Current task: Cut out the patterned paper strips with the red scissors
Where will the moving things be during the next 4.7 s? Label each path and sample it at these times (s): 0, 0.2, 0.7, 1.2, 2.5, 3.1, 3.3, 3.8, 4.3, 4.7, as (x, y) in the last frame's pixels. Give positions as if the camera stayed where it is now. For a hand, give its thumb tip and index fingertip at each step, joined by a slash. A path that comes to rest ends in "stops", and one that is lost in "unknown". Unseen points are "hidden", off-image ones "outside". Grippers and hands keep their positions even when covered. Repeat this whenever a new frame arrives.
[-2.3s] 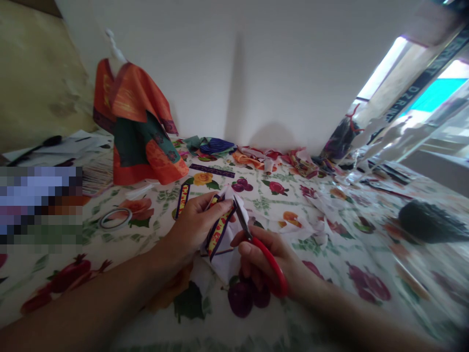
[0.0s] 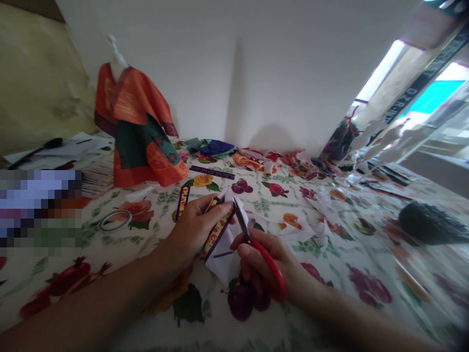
white sheet with patterned strips: (218, 235) (218, 234) (218, 234) (218, 235) (218, 234) (218, 234) (218, 234) (222, 238) (227, 247) (223, 233)
left hand: (236, 202)/(233, 215) (235, 202)/(232, 215) (235, 202)/(233, 215) (236, 202)/(232, 216) (237, 202)/(232, 217) (236, 203)/(234, 213) (237, 202)/(233, 215) (241, 212)/(239, 218) (250, 223)/(245, 234) (234, 205)/(237, 203)
right hand: (233, 248)/(238, 259) (233, 247)/(237, 260) (236, 243)/(237, 259) (235, 244)/(238, 261) (232, 247)/(240, 262) (230, 249)/(239, 261) (234, 246)/(238, 254) (239, 242)/(242, 252) (237, 251)/(240, 255) (237, 246)/(239, 252)

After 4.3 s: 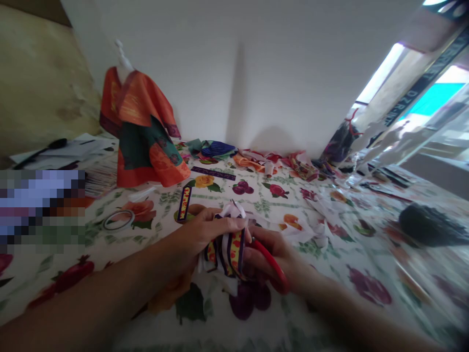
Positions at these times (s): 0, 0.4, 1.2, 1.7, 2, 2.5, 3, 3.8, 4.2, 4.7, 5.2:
red-handled scissors: (261, 249) (259, 243) (257, 245) (254, 246) (254, 245) (254, 246) (253, 246) stops
white sheet with patterned strips: (229, 246) (224, 232) stops
left hand: (252, 222)/(246, 233) (235, 205)/(238, 203) (239, 202)/(230, 204) (239, 200)/(232, 203) (241, 206)/(235, 206) (240, 207)/(236, 207) (239, 201)/(232, 206) stops
right hand: (239, 250)/(241, 254) (239, 245)/(241, 252) (238, 247)/(237, 254) (236, 247)/(241, 257) (236, 247)/(240, 256) (236, 248)/(239, 256) (235, 246)/(239, 256) (231, 247)/(241, 259) (229, 251)/(240, 259) (228, 248)/(240, 258) (230, 247)/(240, 259)

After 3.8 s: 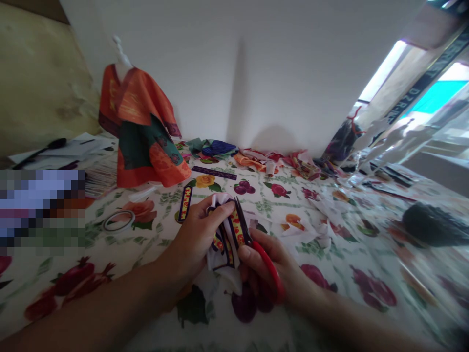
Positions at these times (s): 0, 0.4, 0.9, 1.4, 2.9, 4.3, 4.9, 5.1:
red-handled scissors: (254, 245) (253, 246) (253, 246) (253, 246) (252, 246) (261, 234) stops
white sheet with patterned strips: (227, 238) (228, 237) (227, 236) (227, 236) (228, 236) (231, 240) (234, 246) (233, 247)
left hand: (240, 202)/(233, 207) (240, 202)/(232, 206) (241, 201)/(232, 206) (240, 202)/(232, 207) (240, 202)/(233, 206) (245, 208)/(239, 212) (250, 217)/(249, 220) (251, 217)/(251, 221)
right hand: (233, 248)/(243, 260) (231, 253)/(243, 260) (230, 250)/(243, 259) (232, 248)/(242, 260) (229, 250)/(243, 260) (243, 233)/(246, 245) (246, 228)/(250, 247) (246, 229)/(249, 244)

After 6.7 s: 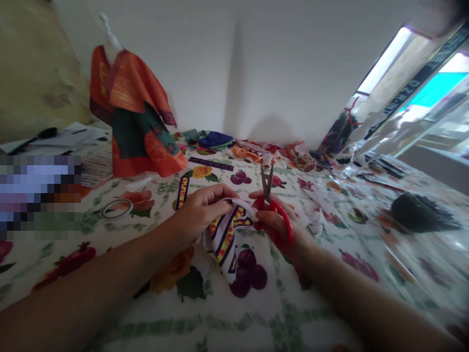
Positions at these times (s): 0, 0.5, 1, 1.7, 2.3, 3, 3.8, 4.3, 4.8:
red-handled scissors: (270, 203) (285, 194) (284, 194) (291, 193) (290, 195) (283, 201) (278, 202) (273, 207) (273, 213)
white sheet with patterned strips: (228, 231) (249, 217) (250, 214) (263, 210) (244, 197) (243, 206) (237, 204) (232, 210) (214, 191)
white offcut with a dark line: hidden (214, 244) (218, 236) (223, 225) stops
left hand: (239, 207)/(240, 203) (251, 229)/(247, 220) unknown
right hand: (255, 211)/(252, 196) (269, 197)/(267, 187) (269, 195)/(267, 189) (273, 194)/(277, 185) (267, 202)/(272, 189) (265, 202)/(265, 190) (260, 207)/(260, 193) (253, 213)/(255, 200) (256, 224)/(252, 209)

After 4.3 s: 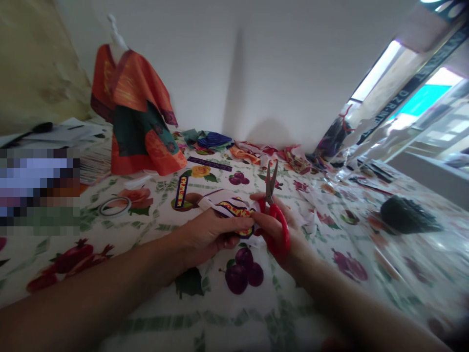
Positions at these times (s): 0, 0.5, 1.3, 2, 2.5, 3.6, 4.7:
red-handled scissors: (271, 206) (271, 211) (250, 232) (248, 232) stops
white sheet with patterned strips: (232, 208) (215, 190) stops
left hand: (259, 219)/(251, 215) (239, 190)/(233, 194) (237, 184)/(226, 187) (238, 184)/(229, 186) (236, 187)/(232, 186) (238, 191)/(235, 187) (238, 191)/(235, 189)
right hand: (252, 212)/(253, 199) (255, 221)/(251, 207) (232, 234)/(233, 241) (228, 239)/(237, 243) (227, 239)/(238, 242) (226, 239)/(233, 239) (224, 239)/(231, 238)

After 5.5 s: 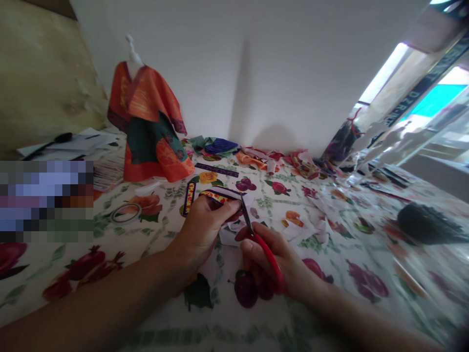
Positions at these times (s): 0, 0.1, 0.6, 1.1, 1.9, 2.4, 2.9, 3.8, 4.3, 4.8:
right hand: (235, 245)/(244, 249) (235, 244)/(244, 249) (235, 244)/(245, 251) (236, 243)/(247, 251) (236, 239)/(246, 250) (236, 240)/(245, 250) (237, 239)/(247, 252) (239, 236)/(245, 249) stops

